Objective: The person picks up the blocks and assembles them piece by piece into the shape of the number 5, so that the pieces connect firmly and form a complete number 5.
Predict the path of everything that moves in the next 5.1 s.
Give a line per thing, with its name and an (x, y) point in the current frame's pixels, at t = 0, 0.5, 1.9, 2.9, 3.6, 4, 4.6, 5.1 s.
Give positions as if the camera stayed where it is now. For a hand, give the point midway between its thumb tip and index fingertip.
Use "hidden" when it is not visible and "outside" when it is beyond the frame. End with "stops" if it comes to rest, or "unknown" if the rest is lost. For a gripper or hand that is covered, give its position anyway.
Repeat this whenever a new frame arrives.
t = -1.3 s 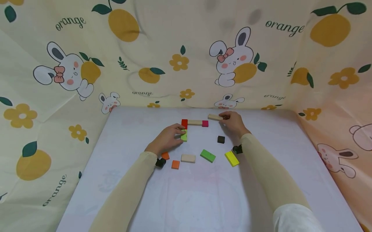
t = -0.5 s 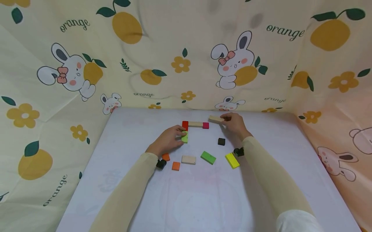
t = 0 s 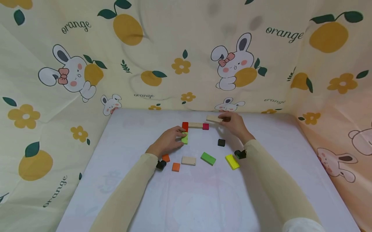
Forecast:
plain wooden rectangular block: (214, 119) (210, 124) (201, 135) (196, 140) stops
right hand: (223, 120) (219, 126) (210, 136) (204, 140) stops

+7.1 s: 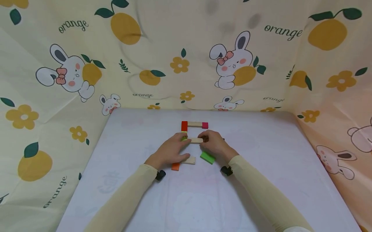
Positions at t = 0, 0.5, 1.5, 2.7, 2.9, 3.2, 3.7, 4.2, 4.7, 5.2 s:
right hand: (202, 141) (202, 141) (204, 138) (225, 138) (225, 139) (224, 140) (224, 141) (224, 140) (222, 139) (219, 138)

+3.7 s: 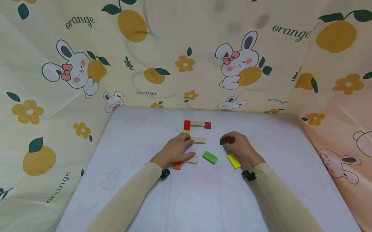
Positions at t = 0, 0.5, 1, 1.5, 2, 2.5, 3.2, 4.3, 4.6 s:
small black square block: (223, 141) (223, 140) (221, 139) (218, 138) (214, 137) (212, 138) (209, 141) stops
right hand: (227, 141) (227, 141) (225, 139) (222, 139) (218, 138) (215, 139) (212, 141) stops

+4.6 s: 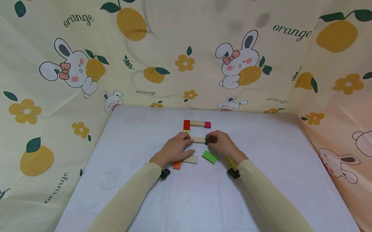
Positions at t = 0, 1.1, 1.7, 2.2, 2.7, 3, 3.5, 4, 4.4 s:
yellow rectangular block: (232, 162) (232, 162) (232, 162) (232, 162) (233, 160) (234, 160) (233, 160) (232, 158) (230, 155)
right hand: (211, 140) (229, 143) (240, 153) (236, 159) (235, 160) (235, 160) (235, 160) (234, 158) (231, 154)

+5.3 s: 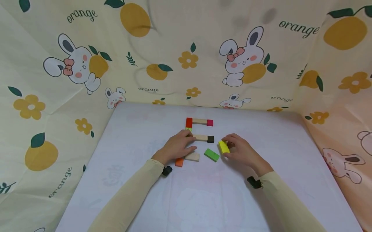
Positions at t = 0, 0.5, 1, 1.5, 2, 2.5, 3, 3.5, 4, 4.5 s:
yellow rectangular block: (224, 148) (221, 146) (217, 150) (213, 149) stops
right hand: (225, 148) (223, 147) (218, 151) (215, 151) (214, 149) (213, 148) (213, 149) (213, 148) (213, 147) (216, 140)

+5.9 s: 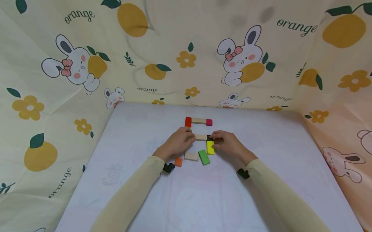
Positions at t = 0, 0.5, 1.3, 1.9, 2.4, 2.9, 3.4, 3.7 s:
left hand: (199, 138) (204, 152) (205, 157) (208, 156) (208, 157) stops

